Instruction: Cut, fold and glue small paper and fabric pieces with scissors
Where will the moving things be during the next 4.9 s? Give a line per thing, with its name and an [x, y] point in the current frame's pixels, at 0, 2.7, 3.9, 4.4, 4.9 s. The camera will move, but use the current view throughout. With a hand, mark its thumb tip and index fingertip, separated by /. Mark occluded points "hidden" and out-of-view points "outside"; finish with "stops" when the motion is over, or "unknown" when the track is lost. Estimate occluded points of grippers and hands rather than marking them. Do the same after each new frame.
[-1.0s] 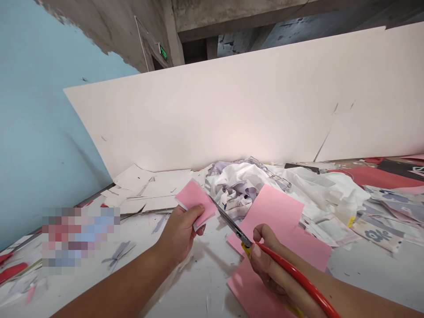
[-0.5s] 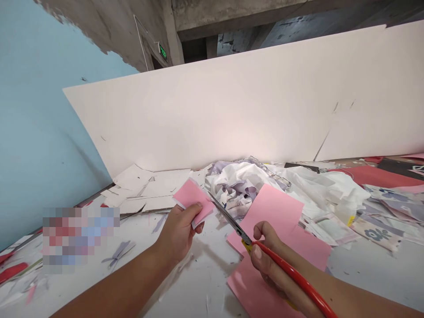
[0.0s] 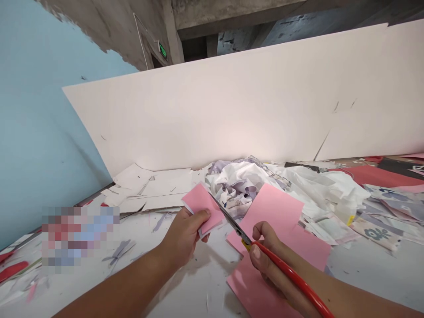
red and yellow scissors: [257, 248] hidden [262, 237] [259, 227] [253, 244]
small pink paper rectangle: [203, 208] [201, 211] [235, 255] [213, 228] [196, 212]
small pale lavender fabric piece: [205, 232] [207, 235] [234, 291] hidden hidden
left hand: [210, 212]/[205, 226] [208, 216]/[205, 232] [242, 259]/[254, 248] [225, 230]/[224, 244] [207, 207]/[206, 229]

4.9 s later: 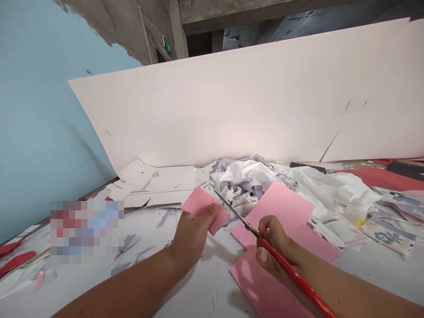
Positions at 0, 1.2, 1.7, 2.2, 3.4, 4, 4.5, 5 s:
red and yellow scissors: [264, 243] [263, 248] [262, 249] [262, 251] [264, 252] [266, 238] [260, 240] [259, 242]
small pink paper rectangle: [205, 209] [211, 216] [207, 214] [202, 209] [213, 222] [215, 239] [197, 237] [195, 236]
left hand: [216, 204]/[215, 226] [223, 211]/[223, 236] [219, 212]/[219, 232] [212, 210]/[207, 226] [220, 220]/[219, 242] [216, 246]/[220, 245] [194, 245]/[201, 244] [191, 232]/[185, 227]
right hand: [252, 247]/[264, 238] [248, 252]/[271, 249] [257, 240]/[271, 255] [248, 257]/[259, 247] [265, 255]/[264, 249] [261, 246]/[267, 235] [264, 246]/[262, 242] [265, 251]/[263, 247]

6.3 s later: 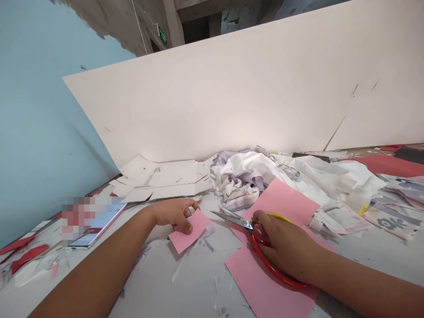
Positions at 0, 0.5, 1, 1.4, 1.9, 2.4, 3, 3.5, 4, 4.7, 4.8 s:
red and yellow scissors: [260, 231] [272, 230] [269, 217] [252, 194] [237, 178] [239, 185] [242, 184] [241, 185] stops
small pink paper rectangle: [190, 231] [236, 268] [231, 253] [227, 228] [218, 205] [219, 206] [219, 203] [217, 204] [217, 205] [215, 206] [213, 205]
small pale lavender fabric piece: hidden hidden hidden hidden hidden [224, 218] [223, 215] [220, 216] [221, 216] [218, 218] [216, 217]
large notched pink paper sheet: [270, 261] [268, 264] [255, 258] stops
left hand: [189, 230]/[199, 214] [243, 270]/[246, 246] [237, 248]/[231, 236] [230, 219]/[220, 224] [211, 203]/[206, 206] [209, 196]/[209, 208] [213, 208]/[210, 204] [212, 207]/[200, 207] [212, 209]/[203, 203] [213, 206]/[213, 205] [211, 206]/[211, 204]
right hand: [262, 238]/[259, 230] [259, 230]/[262, 247] [254, 235]/[260, 216] [239, 209]/[245, 192] [232, 194]/[230, 175] [237, 201]/[232, 183] [235, 200]/[235, 182] [232, 198]/[234, 181] [231, 200]/[232, 185] [228, 199]/[230, 185] [228, 198]/[232, 185]

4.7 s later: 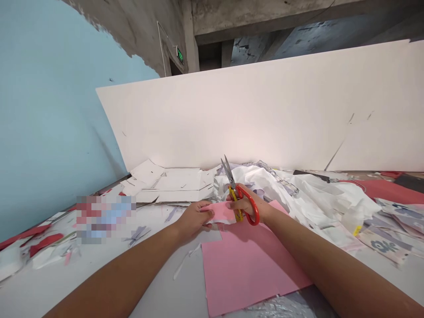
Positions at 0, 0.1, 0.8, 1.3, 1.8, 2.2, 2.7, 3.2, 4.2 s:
red and yellow scissors: [240, 195] [240, 194] [238, 196] [240, 192] [269, 214] [276, 234] [270, 240] [270, 241] [274, 244]
small pink paper rectangle: [219, 212] [217, 211] [218, 211] [214, 207] [202, 197] [208, 205] [215, 214] stops
left hand: [216, 212]/[216, 211] [215, 211]/[214, 210] [216, 216]/[216, 209] [212, 212]/[212, 206] [197, 202]/[197, 198] [201, 207]/[203, 202] [208, 216]/[212, 212] [209, 216]/[211, 212] [208, 215]/[211, 209]
right hand: [230, 207]/[233, 194] [231, 205]/[234, 194] [229, 207]/[232, 193] [229, 196]/[235, 188] [265, 233]/[271, 214] [283, 257]/[280, 235] [283, 265]/[276, 242] [275, 261]/[276, 244] [278, 261]/[278, 247]

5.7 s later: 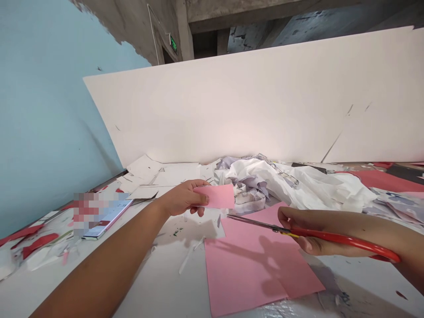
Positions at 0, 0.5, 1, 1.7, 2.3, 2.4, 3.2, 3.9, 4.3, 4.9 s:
red and yellow scissors: hidden hidden hidden [287, 236] [285, 237] [284, 237] [286, 244] [268, 243] stops
small pink paper rectangle: [215, 196] [214, 192] [215, 192] [220, 200] [221, 202] [221, 203] [220, 203] [241, 218] [243, 217] [244, 213]
left hand: [210, 201]/[211, 196] [209, 197]/[207, 191] [210, 197]/[208, 191] [215, 203]/[216, 196] [216, 206]/[217, 198] [216, 206]/[217, 198] [214, 206]/[216, 199] [234, 221]/[237, 216] [234, 214]/[233, 216] [232, 216]/[229, 214]

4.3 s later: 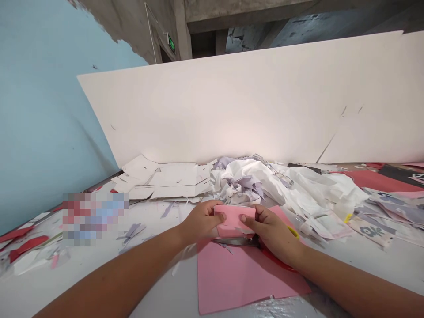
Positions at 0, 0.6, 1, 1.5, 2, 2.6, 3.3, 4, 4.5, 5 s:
small pink paper rectangle: [235, 218] [236, 215] [235, 215] [234, 216] [207, 203] [207, 208] stops
small pale lavender fabric piece: [233, 231] [234, 229] [234, 228] [235, 227] [242, 215] [240, 227] [243, 232] [243, 229] [237, 220] [239, 223]
left hand: [227, 215]/[227, 217] [225, 217]/[223, 215] [224, 216]/[221, 215] [220, 213]/[220, 210] [198, 198]/[200, 189] [234, 219]/[230, 224] [229, 233]/[242, 231] [240, 237]/[239, 240] [231, 221]/[226, 226] [233, 220]/[228, 224]
right hand: [241, 215]/[257, 223] [247, 210]/[249, 215] [247, 209]/[248, 214] [248, 211]/[253, 218] [252, 208]/[251, 211] [246, 213]/[246, 211] [245, 225]/[247, 208] [243, 222]/[250, 218] [244, 225]/[241, 214] [244, 221]/[240, 226]

